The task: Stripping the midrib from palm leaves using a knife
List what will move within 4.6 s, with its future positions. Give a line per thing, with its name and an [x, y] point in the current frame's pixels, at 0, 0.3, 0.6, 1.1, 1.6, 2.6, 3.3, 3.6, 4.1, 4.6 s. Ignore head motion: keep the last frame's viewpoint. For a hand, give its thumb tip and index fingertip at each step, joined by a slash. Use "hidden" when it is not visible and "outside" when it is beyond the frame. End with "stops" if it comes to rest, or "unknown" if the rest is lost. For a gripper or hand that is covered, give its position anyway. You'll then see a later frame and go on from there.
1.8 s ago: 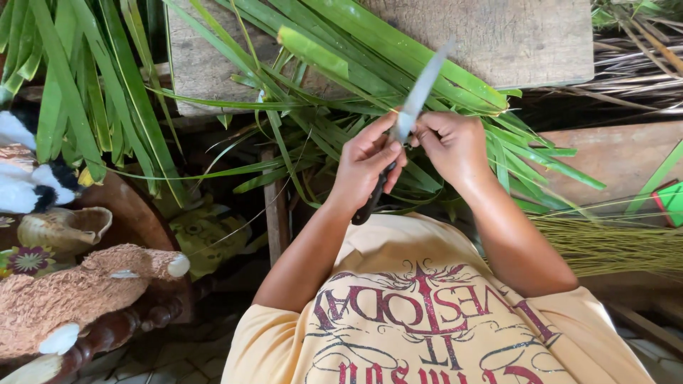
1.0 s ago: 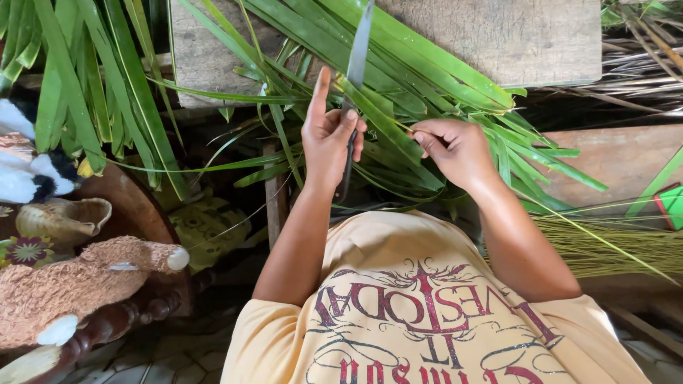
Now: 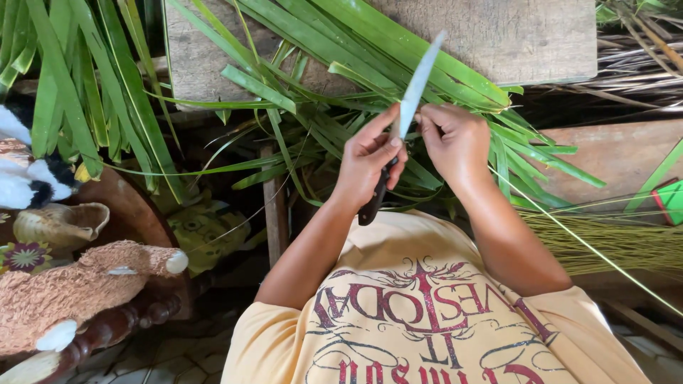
knife with black handle: [401, 126] [359, 103] [360, 104] [361, 103] [461, 146] [528, 203] [460, 138] [399, 129] [379, 131] [385, 124]
palm leaf with long thin midrib: [454, 137] [462, 151] [494, 171] [574, 175] [664, 190] [614, 215] hidden hidden hidden hidden
long green palm leaf: [411, 49] [411, 49] [411, 49] [411, 49] [411, 49] [411, 49] [411, 49] [411, 49] [361, 34] [375, 38]
left hand: [399, 142]/[397, 104] [362, 116]/[347, 83] [363, 116]/[349, 83] [364, 117]/[351, 84] [459, 166]/[460, 141] [524, 217]/[532, 200] [463, 152]/[461, 137] [406, 137]/[402, 128] [385, 136]/[385, 123] [387, 127]/[389, 117]
right hand: [426, 117]/[416, 119] [427, 125]/[417, 122] [434, 131]/[426, 126] [452, 143]/[444, 139] [502, 174]/[495, 174] [549, 218]/[546, 220] [521, 117]/[521, 116] [442, 77]/[447, 52] [422, 87]/[437, 76] [450, 52]/[451, 48]

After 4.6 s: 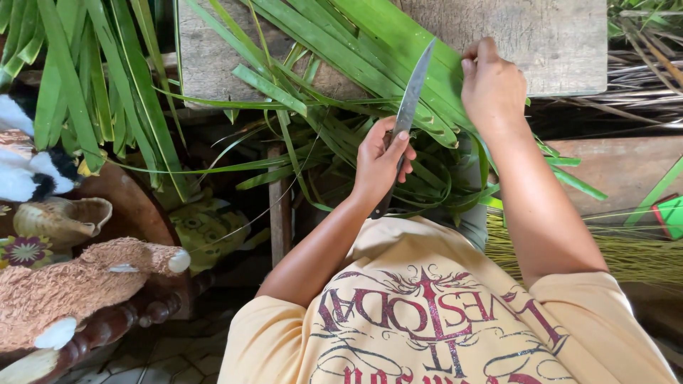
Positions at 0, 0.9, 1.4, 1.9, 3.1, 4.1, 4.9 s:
knife with black handle: [402, 130] [389, 131] [325, 99] [373, 105] [371, 111] [385, 123] [371, 121]
long green palm leaf: [411, 45] [372, 82] [342, 95] [381, 99] [386, 108] [410, 116] [406, 115]
left hand: [405, 133]/[406, 123] [381, 143]/[383, 117] [330, 112]/[322, 88] [372, 122]/[362, 101] [372, 125]/[362, 107] [386, 127]/[379, 107] [368, 124]/[356, 98]
right hand: [470, 61]/[472, 57] [396, 124]/[391, 125] [417, 150]/[412, 154] [403, 126]/[397, 127] [393, 118]/[388, 120] [402, 116]/[397, 118] [403, 120]/[403, 118]

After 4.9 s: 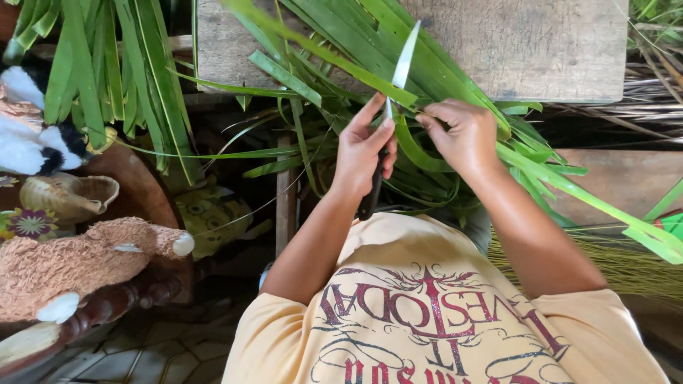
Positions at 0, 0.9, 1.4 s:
knife with black handle: [390, 115] [343, 92] [347, 97]
long green palm leaf: [427, 111] [411, 132] [415, 133]
left hand: [387, 119]/[377, 92] [345, 102]/[331, 81] [349, 105]/[332, 75]
right hand: [422, 116]/[422, 115] [417, 132]/[411, 129] [416, 134]/[409, 127]

